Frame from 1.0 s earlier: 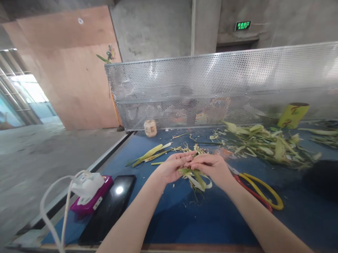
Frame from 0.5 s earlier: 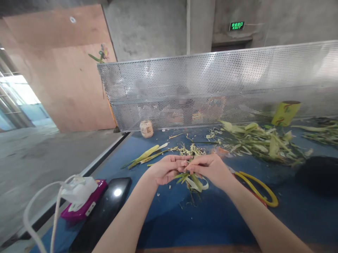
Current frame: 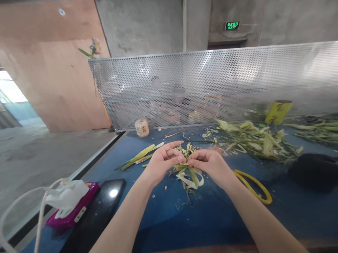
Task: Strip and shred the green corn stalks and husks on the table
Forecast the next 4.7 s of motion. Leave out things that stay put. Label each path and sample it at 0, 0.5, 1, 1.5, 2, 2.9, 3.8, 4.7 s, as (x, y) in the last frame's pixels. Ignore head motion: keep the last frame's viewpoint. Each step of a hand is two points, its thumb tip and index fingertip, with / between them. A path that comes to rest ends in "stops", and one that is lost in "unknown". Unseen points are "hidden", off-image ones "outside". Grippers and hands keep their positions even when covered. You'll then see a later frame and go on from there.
small green corn husk piece: (186, 164) (185, 164) (190, 161) (189, 160) stops
left hand: (184, 157)/(182, 142) (185, 157)/(182, 140) (186, 159)/(179, 141) (188, 161)/(172, 131) (188, 165)/(173, 134) (186, 160)/(167, 131) (189, 160)/(171, 131) (186, 156)/(168, 131)
right hand: (188, 163)/(188, 160) (186, 167)/(188, 166) (190, 157)/(189, 161) (190, 157)/(190, 163) (190, 156)/(190, 162) stops

